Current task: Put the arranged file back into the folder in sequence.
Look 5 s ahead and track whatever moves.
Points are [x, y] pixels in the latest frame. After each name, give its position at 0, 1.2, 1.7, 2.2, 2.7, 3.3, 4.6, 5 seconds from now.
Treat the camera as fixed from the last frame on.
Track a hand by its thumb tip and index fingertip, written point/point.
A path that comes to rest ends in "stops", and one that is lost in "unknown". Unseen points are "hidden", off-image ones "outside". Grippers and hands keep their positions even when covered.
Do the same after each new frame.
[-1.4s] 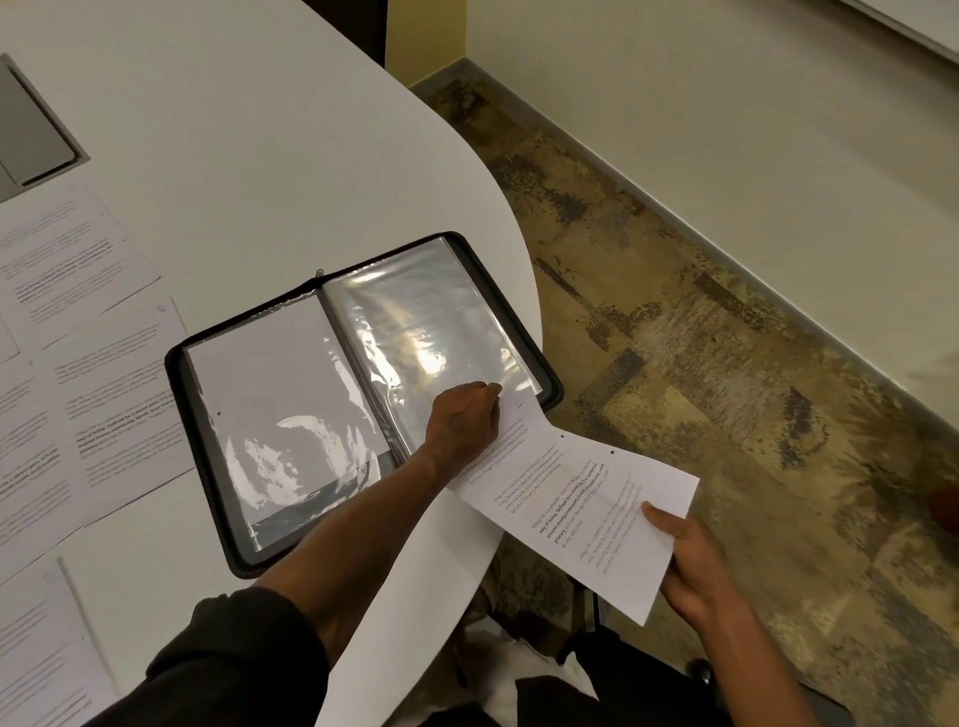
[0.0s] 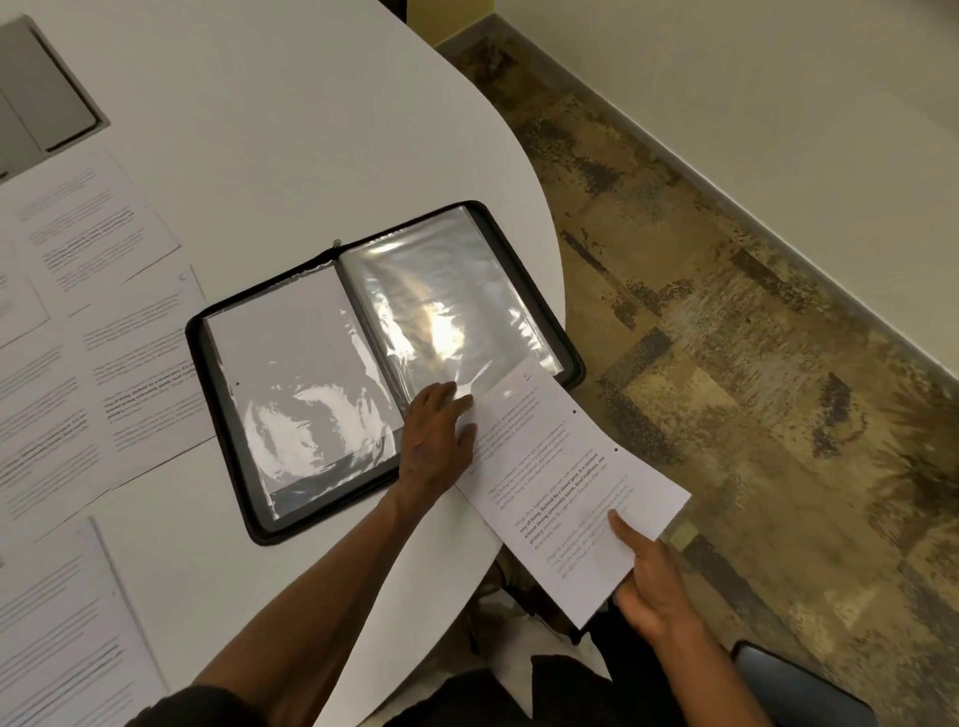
printed paper sheet: [562, 486] [560, 483] [567, 473] [569, 479] [564, 477] [548, 471] [535, 467] [523, 446]
left hand: [470, 425]/[464, 400] [436, 420]/[443, 415] [437, 429]/[444, 409] [436, 431]/[436, 433] stops
right hand: [600, 522]/[602, 500] [588, 536]/[601, 506] [597, 530]/[609, 503] [606, 521]/[612, 501] [602, 519]/[607, 502] [615, 521]/[667, 517] [443, 436]/[447, 392] [439, 431]/[444, 394]

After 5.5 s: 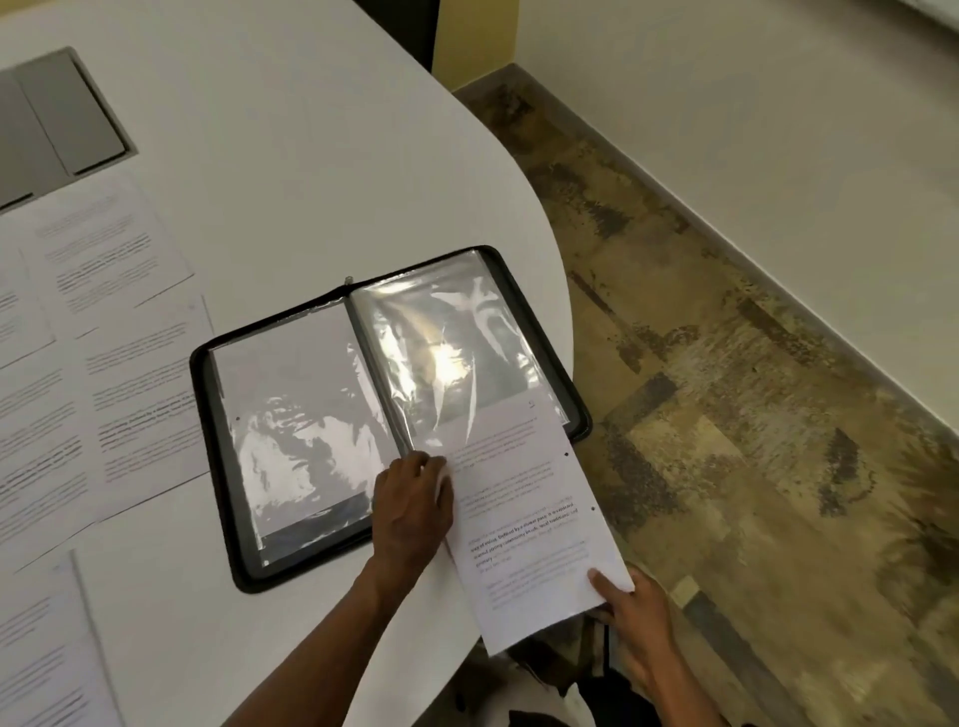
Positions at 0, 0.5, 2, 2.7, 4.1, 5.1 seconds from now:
printed paper sheet: [524, 514] [513, 484] [447, 352] [306, 362] [299, 408] [299, 408]
printed paper sheet: [15, 307] [15, 307] [15, 307] [15, 307] [15, 307] outside
clear plastic sleeve: [454, 357] [454, 360] [457, 363] [317, 372] [308, 427] [308, 427]
left hand: [446, 481]/[440, 472] [488, 458]/[480, 435] [449, 435]/[451, 419] [279, 463]/[306, 458] outside outside
right hand: [588, 568]/[594, 563] [557, 551]/[563, 527] [544, 423]/[519, 433] [289, 492]/[286, 469] outside outside

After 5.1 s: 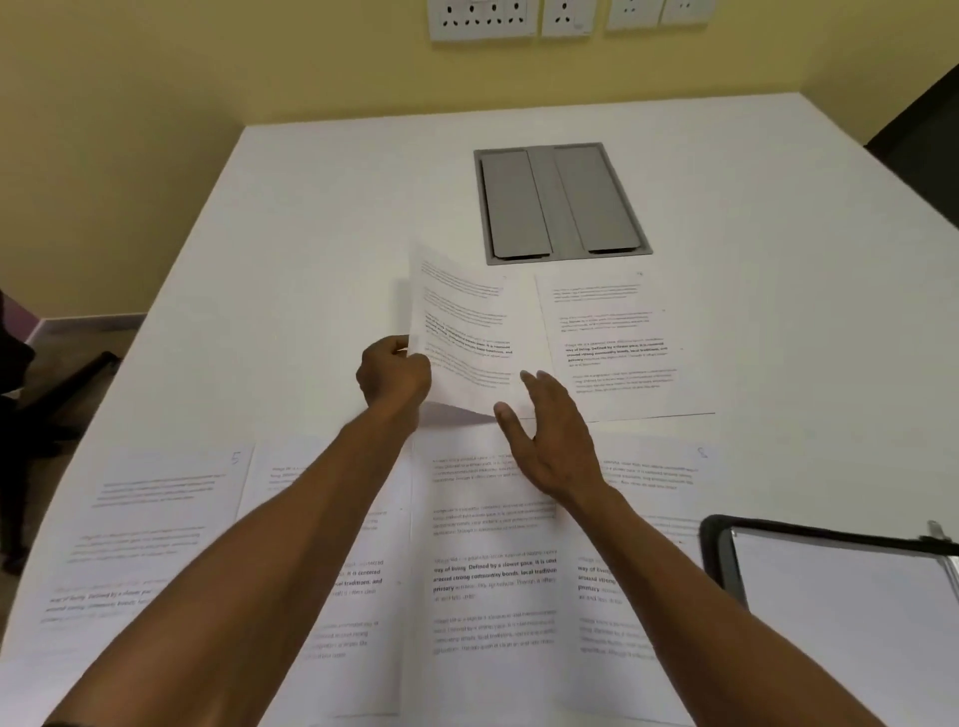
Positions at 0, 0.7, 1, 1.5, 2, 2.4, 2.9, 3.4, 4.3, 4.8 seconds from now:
printed paper sheet: [474, 333] outside outside outside outside outside outside outside outside outside
left hand: [415, 357]/[417, 340] outside outside outside outside outside outside outside outside outside
right hand: [508, 407]/[531, 375] outside outside outside outside outside outside outside outside outside

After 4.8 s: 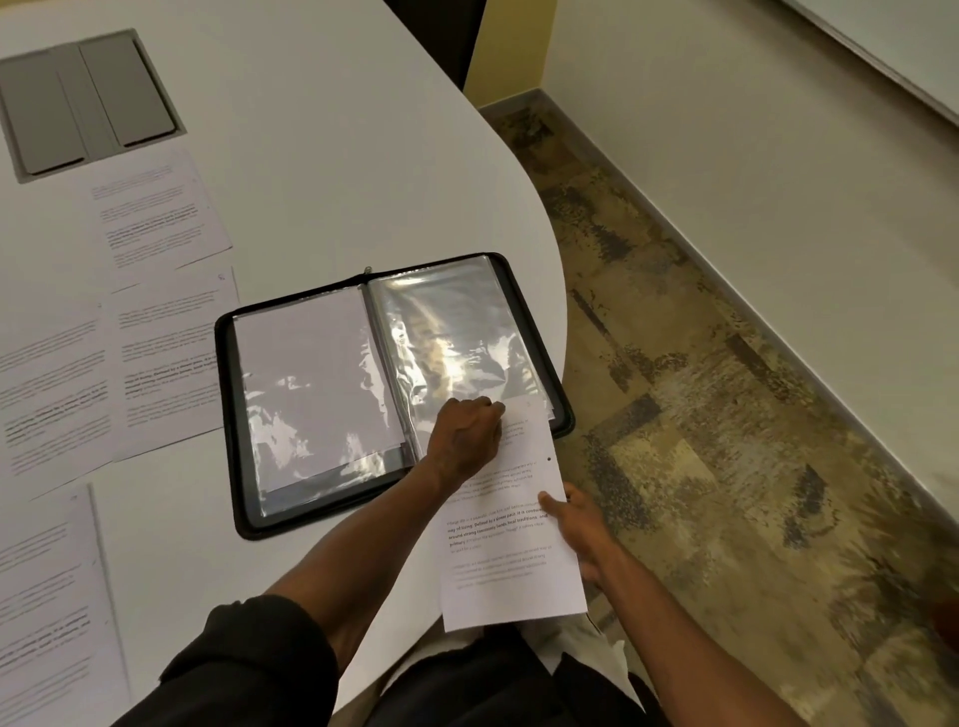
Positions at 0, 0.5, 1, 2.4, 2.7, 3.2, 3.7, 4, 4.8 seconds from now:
printed paper sheet: [506, 513] [506, 499] [488, 458] [453, 349] [454, 341] [454, 338] [362, 327] [320, 349] [328, 385]
clear plastic sleeve: [458, 352] [456, 352] [456, 354] [459, 356] [461, 348] [459, 349] [364, 339] [325, 366] [330, 392]
left hand: [500, 419]/[494, 418] [501, 422]/[492, 435] [500, 423]/[494, 425] [492, 414]/[492, 424] [492, 412]/[493, 418] [481, 419]/[480, 413] [418, 428]/[363, 402] [304, 455]/[279, 441] [221, 373]/[202, 363]
right hand: [539, 497]/[537, 487] [544, 475]/[542, 468] [528, 468]/[531, 464] [486, 419]/[474, 410] [482, 403]/[466, 398] [518, 380]/[521, 378] [359, 412]/[361, 384] [321, 407]/[321, 389] [233, 304]/[250, 290]

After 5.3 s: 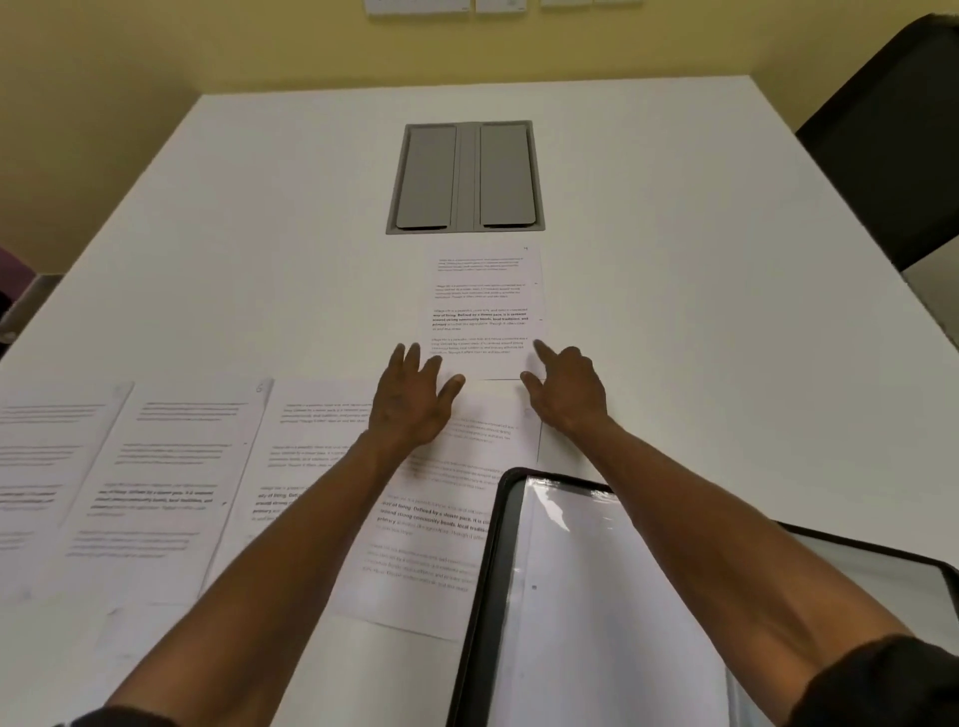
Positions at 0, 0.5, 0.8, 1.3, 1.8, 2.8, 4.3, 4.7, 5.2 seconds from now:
printed paper sheet: [482, 307] [496, 310] [521, 312] [606, 335] [783, 559] outside outside outside outside
clear plastic sleeve: [854, 607] [854, 607] [854, 607] [854, 607] [854, 607] [854, 607] [826, 693] [824, 690] [809, 673]
left hand: [457, 376]/[433, 356] [500, 357]/[471, 336] [514, 361]/[483, 338] [518, 389]/[478, 365] [751, 725]/[707, 606] outside outside outside outside
right hand: [527, 373]/[542, 352] [520, 359]/[561, 341] [553, 364]/[555, 347] [695, 444]/[695, 406] outside outside outside unknown

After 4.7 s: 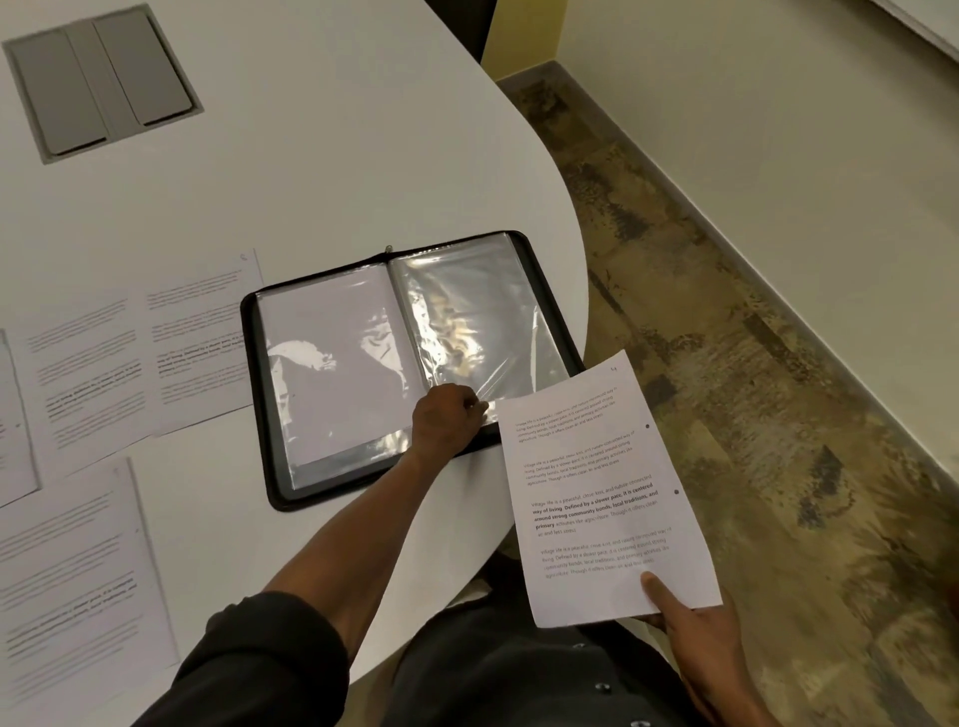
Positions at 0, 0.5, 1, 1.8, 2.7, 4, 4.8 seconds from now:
printed paper sheet: [599, 495] [572, 490] [544, 508] [526, 449] [472, 318] [467, 310] [332, 337]
clear plastic sleeve: [479, 327] [473, 324] [476, 327] [474, 328] [480, 328] [474, 320] [325, 351]
left hand: [480, 402]/[474, 415] [480, 405]/[482, 398] [508, 397]/[504, 395] [523, 396]/[521, 394] [512, 389]/[513, 387] [478, 399]/[481, 388] [302, 420]/[313, 417]
right hand: [645, 579]/[658, 555] [615, 568]/[622, 549] [578, 575]/[588, 547] [569, 499]/[576, 481] [522, 373]/[491, 375] [494, 354]/[501, 350] [308, 425]/[301, 413]

